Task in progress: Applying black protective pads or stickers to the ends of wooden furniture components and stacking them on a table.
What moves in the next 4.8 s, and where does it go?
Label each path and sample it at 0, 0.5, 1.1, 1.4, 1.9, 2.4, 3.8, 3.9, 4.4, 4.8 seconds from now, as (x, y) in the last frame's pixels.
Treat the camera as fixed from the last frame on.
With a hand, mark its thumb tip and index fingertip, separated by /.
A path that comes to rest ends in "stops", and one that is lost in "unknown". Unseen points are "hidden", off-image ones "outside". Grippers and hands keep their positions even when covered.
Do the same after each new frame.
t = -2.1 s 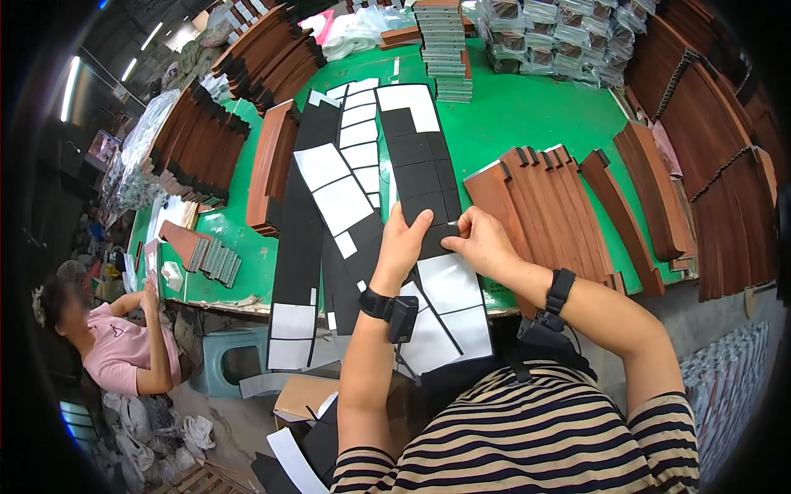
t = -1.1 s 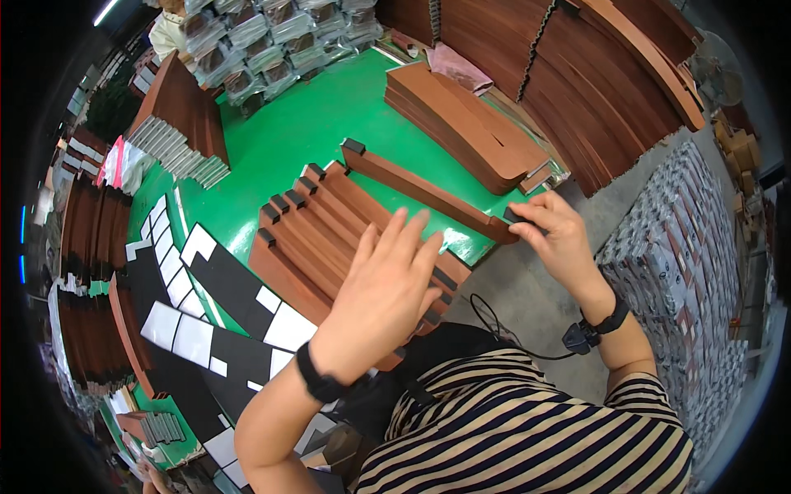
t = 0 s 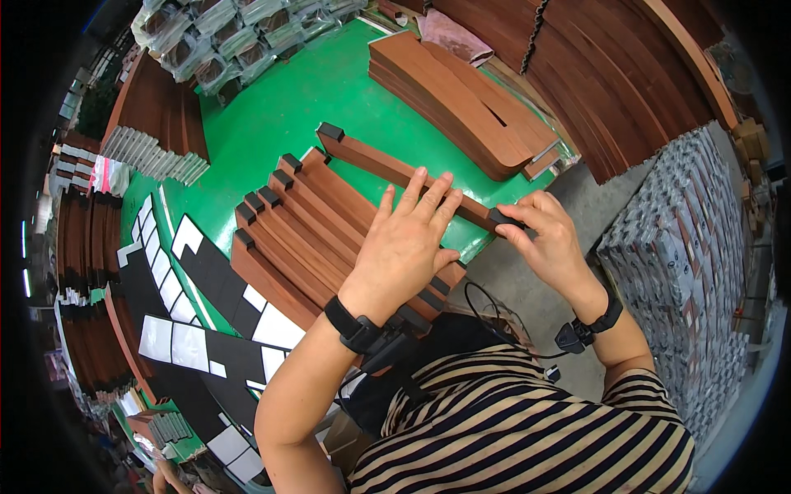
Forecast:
curved wooden piece with black pads: (412, 178) (413, 178) (415, 175) (415, 172) (390, 165) (409, 148) (361, 231) (357, 233) (359, 242) (381, 246)
bundle of black-padded wooden pieces: (331, 242) (331, 242) (331, 242) (331, 242) (331, 242) (348, 230) (343, 260) (342, 259) (344, 266) (354, 272)
left hand: (452, 253)/(456, 192) (452, 253)/(457, 190) (451, 250)/(456, 189) (446, 260)/(445, 181) (371, 288)/(342, 232) (448, 231)/(419, 208) (310, 314)/(265, 285) (289, 320)/(253, 292) (320, 296)/(290, 275) (316, 298)/(256, 264)
right hand: (502, 231)/(505, 209) (499, 230)/(504, 209) (494, 237)/(493, 193) (499, 230)/(501, 185) (461, 222)/(417, 181) (471, 199)/(434, 174) (334, 220)/(334, 161) (312, 211)/(316, 159) (308, 218)/(311, 176) (325, 221)/(335, 154)

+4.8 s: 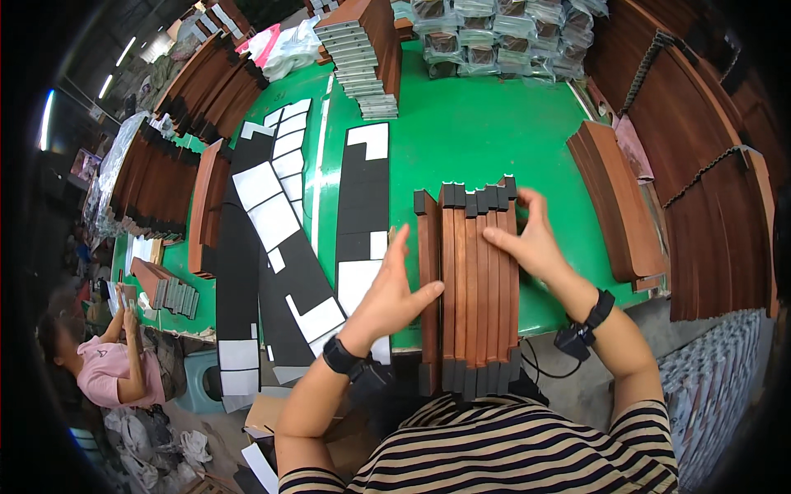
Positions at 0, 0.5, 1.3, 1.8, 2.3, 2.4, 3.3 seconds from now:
bundle of black-padded wooden pieces: (471, 284) (475, 302) (471, 303) (469, 300) stops
left hand: (441, 286)/(402, 226) (465, 244)/(454, 197) (463, 241)/(448, 181) (490, 337)/(497, 273) (478, 342)/(495, 288) (479, 341)/(496, 288) (501, 374)/(524, 326)
right hand: (486, 232)/(516, 186) (472, 237)/(473, 195) (472, 251)/(478, 169) (479, 241)/(476, 180) (469, 237)/(465, 185) (463, 237)/(455, 180) (621, 205)/(630, 177)

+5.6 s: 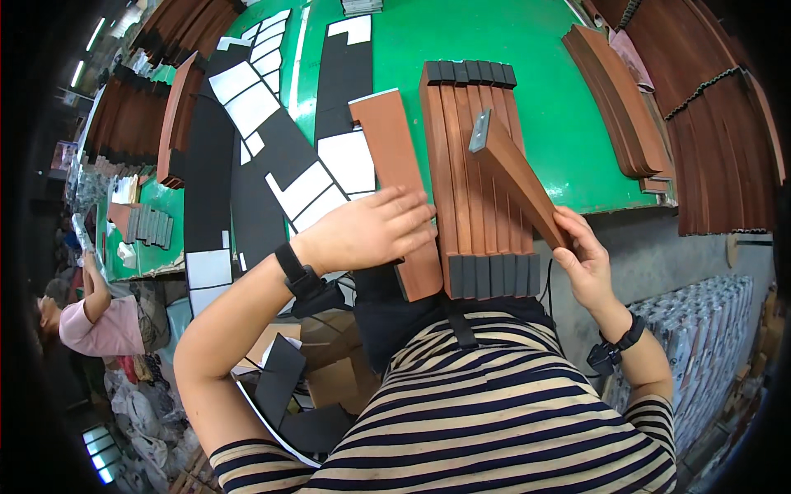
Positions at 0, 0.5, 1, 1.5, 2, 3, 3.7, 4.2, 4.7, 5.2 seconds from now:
bundle of black-padded wooden pieces: (477, 175) (470, 176) (470, 176) (470, 169) (467, 172) (462, 167) (465, 176) (471, 163) (472, 124) (317, 220)
plain curved wooden piece: (519, 177) (532, 148) (609, 158) (521, 277) (513, 317) (520, 278) (565, 110) (578, 125) stops
left hand: (399, 247)/(427, 226) (459, 220)/(503, 202) (461, 230)/(527, 198) (450, 201)/(526, 195) (461, 207)/(525, 200) (458, 198)/(523, 192) (453, 196)/(507, 186) (421, 174)/(413, 126) (441, 185)/(376, 102) (272, 323)/(321, 231)
right hand: (553, 252)/(555, 216) (534, 234)/(538, 194) (587, 262)/(603, 220) (579, 298)/(550, 288) (575, 325)/(555, 310) (588, 297)/(565, 285) (577, 154)/(581, 124) (484, 182)/(488, 138) (520, 167)/(514, 86) (331, 287)/(333, 137)

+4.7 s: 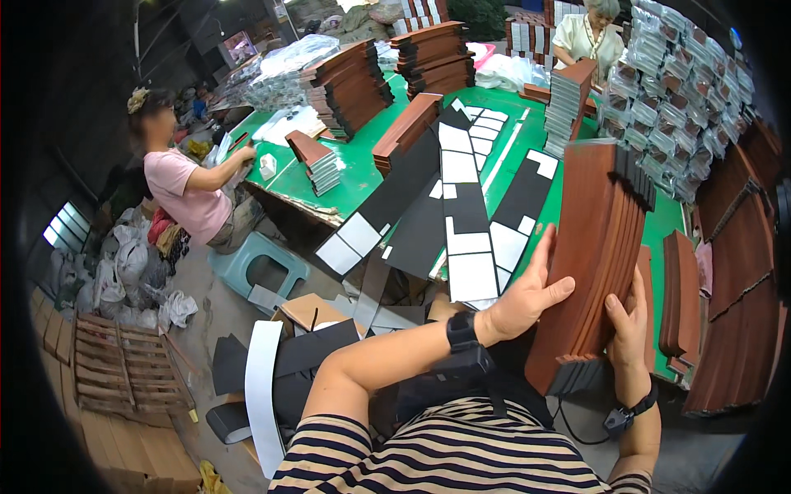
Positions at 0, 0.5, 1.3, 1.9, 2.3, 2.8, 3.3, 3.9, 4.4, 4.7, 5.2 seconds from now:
bundle of black-padded wooden pieces: (591, 266) (480, 262) (410, 240) (313, 161) (357, 119) (399, 105) (401, 107) (407, 116) (404, 114) (397, 114) (374, 110)
half-used sheet of black pads: (465, 198) (465, 198) (465, 198) (465, 198) (465, 198) (465, 198) (465, 198) (484, 204) (482, 196) stops
long black pad sheet with white backing: (398, 188) (398, 188) (398, 188) (398, 188) (398, 188) (398, 188) (398, 188) (444, 193) (441, 184) stops
short stack of black-padded wooden pieces: (405, 131) (405, 131) (405, 131) (405, 131) (405, 131) (405, 131) (405, 131) (414, 159) (409, 157) (404, 159) (384, 154)
left hand: (571, 279)/(557, 222) (443, 286)/(490, 266) (367, 240)/(409, 230) (280, 146)/(308, 146) (333, 95)/(355, 104) (390, 78)/(402, 95) (366, 78)/(402, 98) (374, 155)/(394, 162) (370, 154)/(394, 154) (374, 162)/(390, 162) (355, 155)/(375, 156)
right hand: (607, 295)/(623, 254) (497, 289)/(528, 224) (430, 279)/(448, 223) (380, 214)/(382, 203) (373, 134)/(385, 127) (392, 130)/(406, 122) (402, 131)/(419, 127) (441, 193)/(451, 186) (427, 137)/(432, 155) (413, 137)/(423, 154) unknown

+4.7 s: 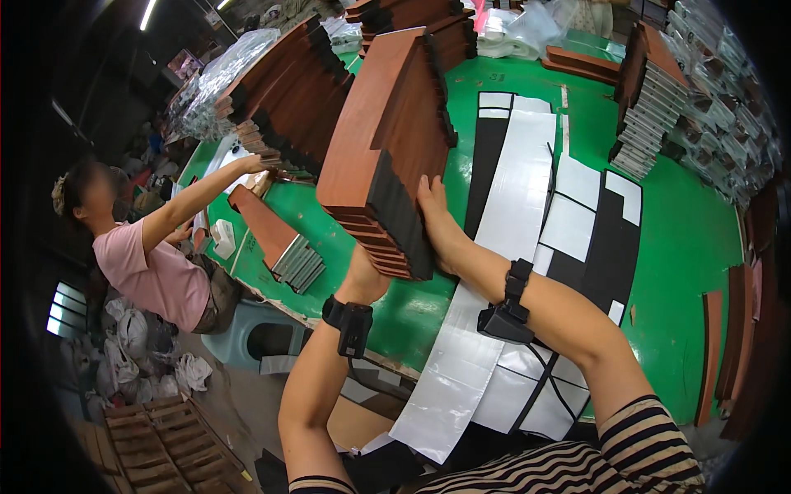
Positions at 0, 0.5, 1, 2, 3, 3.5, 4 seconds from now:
bundle of black-padded wooden pieces: (383, 133) (344, 138) stops
short stack of black-padded wooden pieces: (410, 204) (377, 202) (386, 189) stops
left hand: (365, 220)/(388, 209) (333, 217)/(364, 207) (320, 220)/(342, 209) outside outside outside/(441, 488) (525, 493)/(531, 487)

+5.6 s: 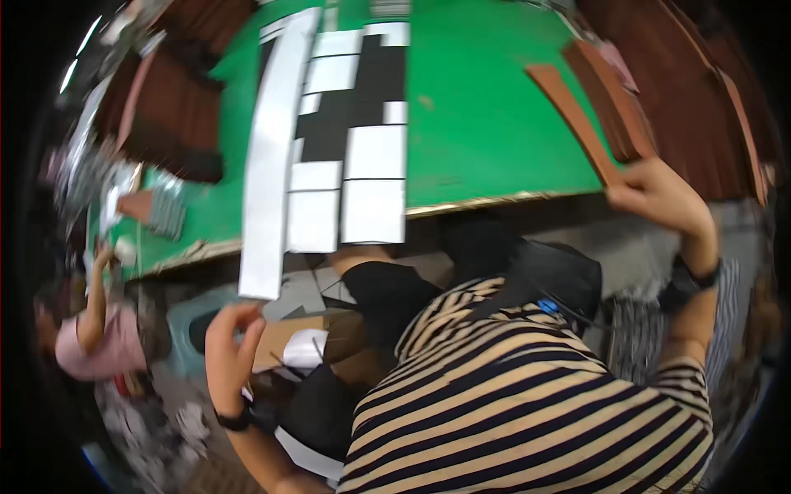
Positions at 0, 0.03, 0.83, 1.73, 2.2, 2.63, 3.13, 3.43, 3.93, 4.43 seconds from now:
stack of plain curved wooden pieces: (611, 99) (611, 99) (611, 99) (611, 99) (607, 98) (596, 92) (552, 51) (498, 94) (506, 103) (481, 93)
small stack of plain wooden pieces: hidden hidden hidden (646, 118) (646, 118) (646, 118) (646, 118) (646, 118) (628, 104) (628, 103)
left hand: (261, 323)/(253, 312) (259, 315)/(252, 304) (398, 52)/(408, 52) (553, 126)/(545, 120) (602, 103)/(578, 96) (590, 82)/(583, 89) (511, 66)/(523, 71) (468, 124)/(467, 128) (516, 167)/(491, 92) (458, 143)/(450, 83)
right hand: (612, 193)/(623, 200) (616, 205)/(627, 206) (392, 219)/(392, 175) (625, 111)/(629, 109) (606, 113)/(614, 126) (587, 119)/(590, 104) (526, 119)/(545, 85) (478, 179)/(488, 137) (597, 124)/(619, 98) (622, 112)/(622, 88)

